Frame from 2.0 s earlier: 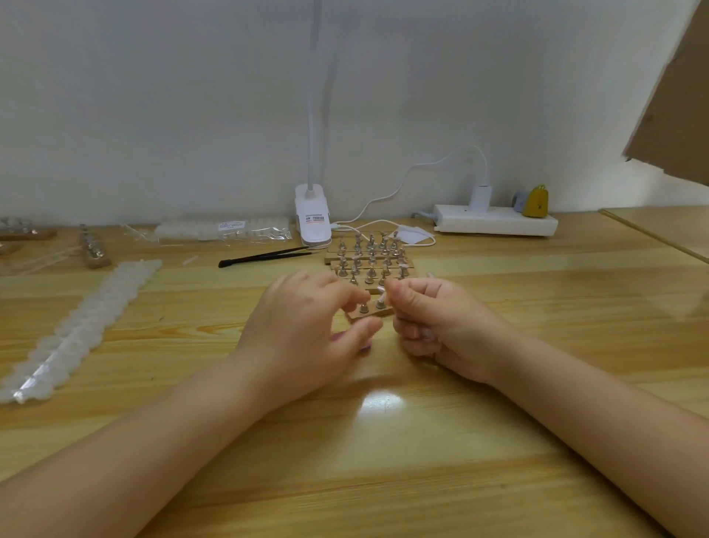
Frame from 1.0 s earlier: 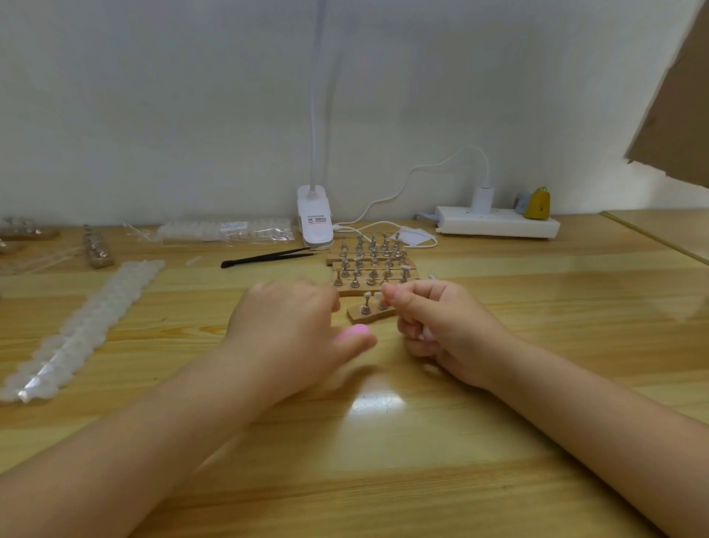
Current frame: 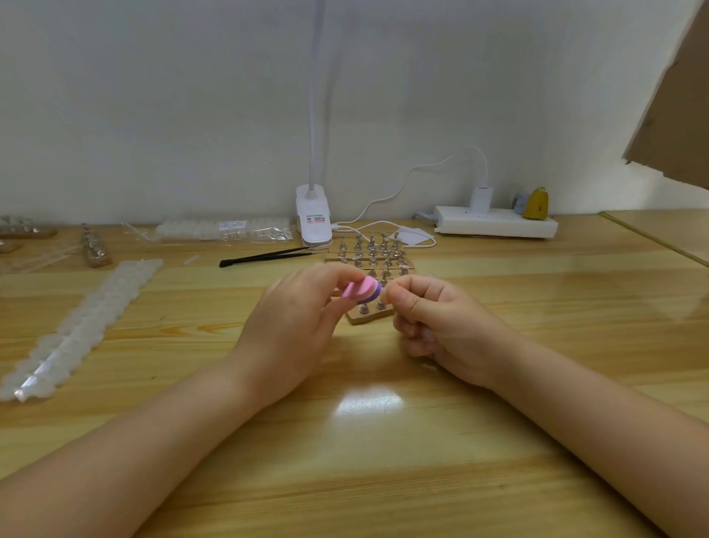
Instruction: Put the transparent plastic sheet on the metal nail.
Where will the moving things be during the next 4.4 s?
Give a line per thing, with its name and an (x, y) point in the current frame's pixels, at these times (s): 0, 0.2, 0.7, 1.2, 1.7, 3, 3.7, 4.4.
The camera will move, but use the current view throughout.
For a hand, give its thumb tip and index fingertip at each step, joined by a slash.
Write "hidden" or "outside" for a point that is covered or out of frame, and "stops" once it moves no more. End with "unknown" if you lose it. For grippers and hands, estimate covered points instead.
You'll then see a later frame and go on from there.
pink and purple nail buffer: (361, 291) (355, 280) (370, 282) (363, 296) (382, 294) (369, 298) (359, 297) (359, 340)
left hand: (357, 294)/(368, 277) (351, 283)/(361, 269) (364, 289)/(367, 259) (365, 294)/(373, 278) (373, 299)/(381, 274) (369, 297)/(387, 282) (346, 305)/(354, 286) (381, 317)/(386, 297)
right hand: (388, 293)/(382, 303) (392, 289)/(387, 299) (388, 293)/(385, 306) (389, 294)/(383, 304) (387, 295)/(382, 307) (390, 295)/(385, 304) (391, 293)/(391, 302) (375, 297)/(375, 319)

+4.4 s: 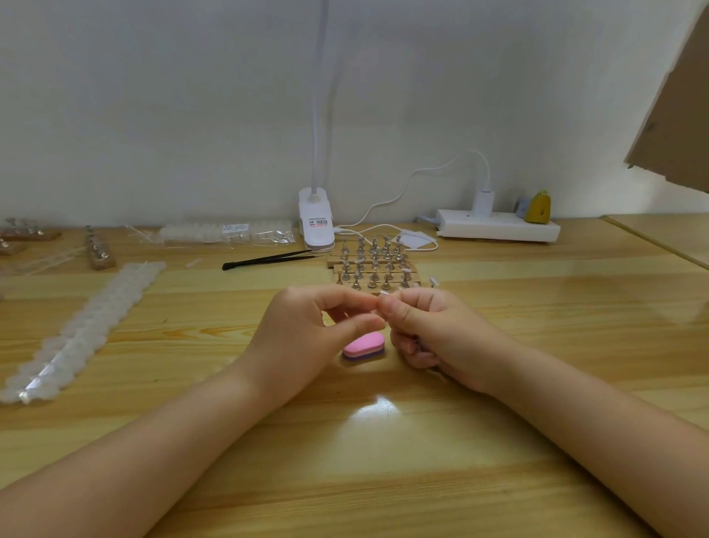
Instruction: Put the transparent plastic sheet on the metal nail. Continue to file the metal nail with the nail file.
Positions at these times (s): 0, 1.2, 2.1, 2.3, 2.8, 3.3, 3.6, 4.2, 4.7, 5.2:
pink and purple nail buffer: (363, 345) (363, 345) (363, 345) (363, 345) (363, 345) (363, 345) (363, 345) (360, 337) (352, 330) (370, 296)
translucent plastic nail tip: (381, 296) (355, 303) (366, 301) (366, 302) (370, 299) (366, 302) (366, 300) (368, 296) (368, 296) hidden
translucent plastic nail tip: (434, 282) (434, 282) (434, 282) (434, 282) (434, 282) (434, 282) (434, 282) (446, 269) (432, 262) (394, 288)
small metal nail stand: (433, 286) (433, 286) (433, 286) (433, 286) (433, 286) (433, 286) (433, 286) (445, 278) (437, 272) (417, 285)
wooden strip with metal nail stands: hidden (373, 321) (371, 326) (371, 326) (371, 326) (371, 326) (371, 326) (405, 306) (371, 318) (371, 318)
left hand: (383, 321)/(389, 301) (358, 302)/(349, 298) (375, 307)/(364, 296) (373, 308)/(367, 298) (377, 303)/(369, 293) (376, 299)/(368, 297) (372, 296)/(362, 289) (385, 342)/(367, 333) (366, 331)/(362, 317) (383, 314)/(369, 286)
right hand: (378, 301)/(377, 323) (365, 312)/(366, 307) (373, 312)/(362, 301) (375, 312)/(365, 304) (374, 310)/(365, 298) (434, 273)/(442, 255) (448, 289)/(450, 279) (440, 275)/(439, 277) (428, 272)/(423, 268) (382, 301)/(388, 299)

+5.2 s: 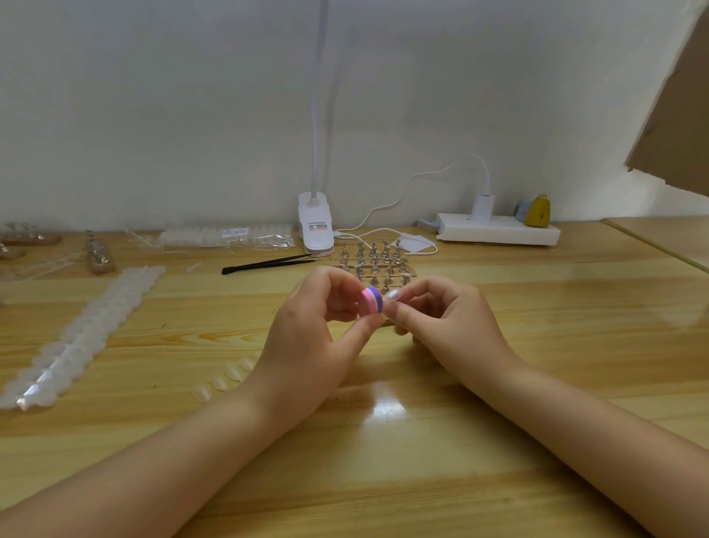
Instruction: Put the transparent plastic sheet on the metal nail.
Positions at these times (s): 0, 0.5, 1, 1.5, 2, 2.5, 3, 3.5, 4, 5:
pink and purple nail buffer: (369, 302) (366, 296) (364, 290) (359, 289) (353, 307) (369, 307) (370, 290) (364, 297) (353, 296) (365, 306)
translucent plastic nail tip: (392, 294) (381, 300) (379, 301) (383, 299) (382, 301) (389, 305) (384, 303) (384, 305) (388, 299) (387, 306)
small metal nail stand: (414, 293) (388, 312) (378, 312) (382, 312) (382, 315) (387, 317) (382, 315) (380, 318) (383, 313) (387, 319)
left hand: (382, 319)/(367, 291) (372, 313)/(367, 285) (367, 305)/(370, 279) (362, 296)/(363, 276) (358, 312)/(356, 297) (369, 315)/(369, 299) (367, 301)/(373, 276) (365, 308)/(359, 293) (358, 300)/(351, 279) (362, 310)/(369, 290)
right hand: (381, 306)/(387, 305) (384, 292)/(376, 304) (385, 297)/(376, 307) (393, 296)/(380, 302) (391, 297)/(383, 306) (392, 300)/(382, 308) (392, 300)/(381, 307) (391, 301)/(380, 309) (396, 296)/(383, 304) (391, 299)/(383, 309)

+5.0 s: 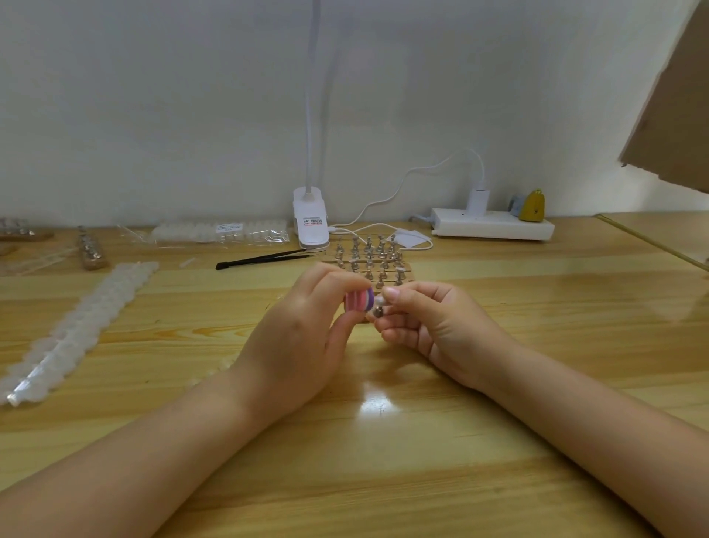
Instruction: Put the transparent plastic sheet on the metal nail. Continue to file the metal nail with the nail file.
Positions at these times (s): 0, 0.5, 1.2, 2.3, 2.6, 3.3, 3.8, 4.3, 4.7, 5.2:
pink and purple nail buffer: (359, 300) (339, 343) (339, 343) (339, 343) (339, 343) (339, 343) (339, 336) (358, 309) (355, 288) (353, 298)
translucent plastic nail tip: (380, 298) (372, 300) (346, 274) (354, 291) (356, 296) (364, 298) (384, 288) (381, 294) stops
small metal nail stand: (379, 311) (371, 316) (420, 271) (439, 291) hidden hidden hidden (440, 285) stops
left hand: (357, 303)/(363, 284) (364, 309)/(367, 299) (338, 291)/(339, 285) (338, 313)/(340, 312) (352, 303)/(350, 304) (358, 305)/(374, 268) (361, 324)/(335, 326) (358, 312)/(358, 295) (355, 298)/(360, 272) (353, 305)/(354, 284)
right hand: (385, 293)/(378, 303) (374, 302)/(361, 312) (411, 280)/(414, 261) (437, 290)/(436, 259) (373, 304)/(382, 329) (367, 309)/(363, 307) (390, 284)/(383, 296) (383, 292)/(375, 305) stops

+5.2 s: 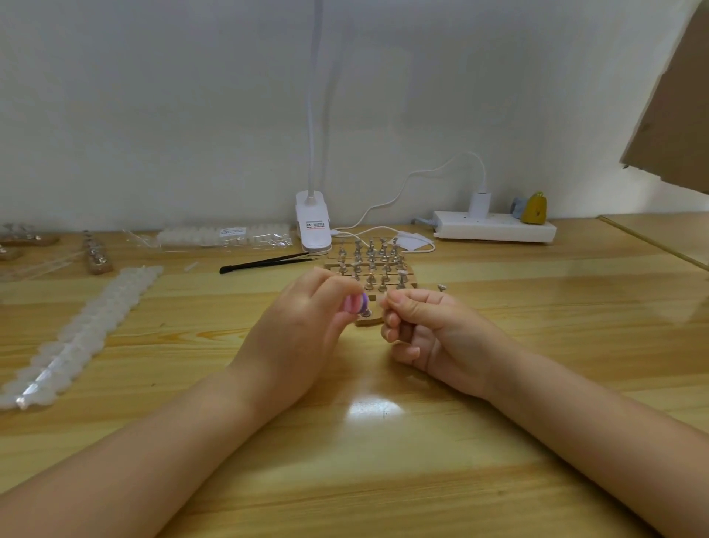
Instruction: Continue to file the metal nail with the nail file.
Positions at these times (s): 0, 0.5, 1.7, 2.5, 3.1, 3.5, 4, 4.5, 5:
pink and purple nail buffer: (356, 302) (386, 315) (374, 305) (380, 306) (370, 301) (359, 305) (374, 315) (370, 310) (356, 304)
left hand: (355, 308)/(357, 288) (386, 318)/(382, 300) (376, 308)/(372, 287) (377, 314)/(381, 289) (368, 310)/(379, 278) (353, 306)/(365, 281) (375, 320)/(369, 298) (370, 314)/(367, 293) (360, 309)/(356, 288)

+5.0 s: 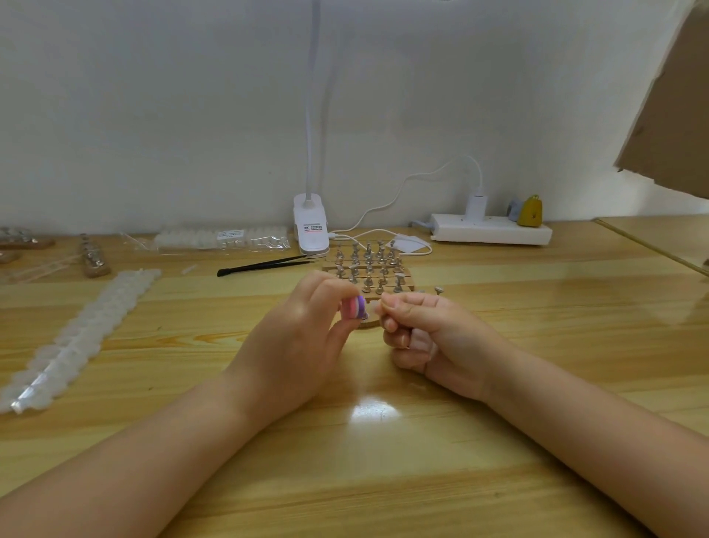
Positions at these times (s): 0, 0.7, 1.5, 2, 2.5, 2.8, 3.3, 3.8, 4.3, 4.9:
pink and purple nail buffer: (353, 307) (355, 291) (349, 299) (378, 316) (354, 300) (355, 297) (359, 315) (350, 302) (354, 306) (357, 308)
left hand: (357, 311)/(353, 291) (354, 301)/(362, 275) (350, 304)/(345, 290) (378, 316)/(372, 300) (357, 304)/(350, 289) (354, 302)/(351, 285) (361, 317)/(361, 305) (349, 313)/(352, 296) (355, 316)/(358, 297) (358, 319)/(361, 299)
right hand: (379, 304)/(368, 315) (378, 308)/(369, 316) (379, 304)/(370, 314) (379, 304)/(376, 315) (378, 304)/(375, 318) (377, 304)/(373, 320) (382, 291)/(381, 317) (372, 312)/(372, 319) (377, 317)/(369, 311) (373, 323)/(367, 314)

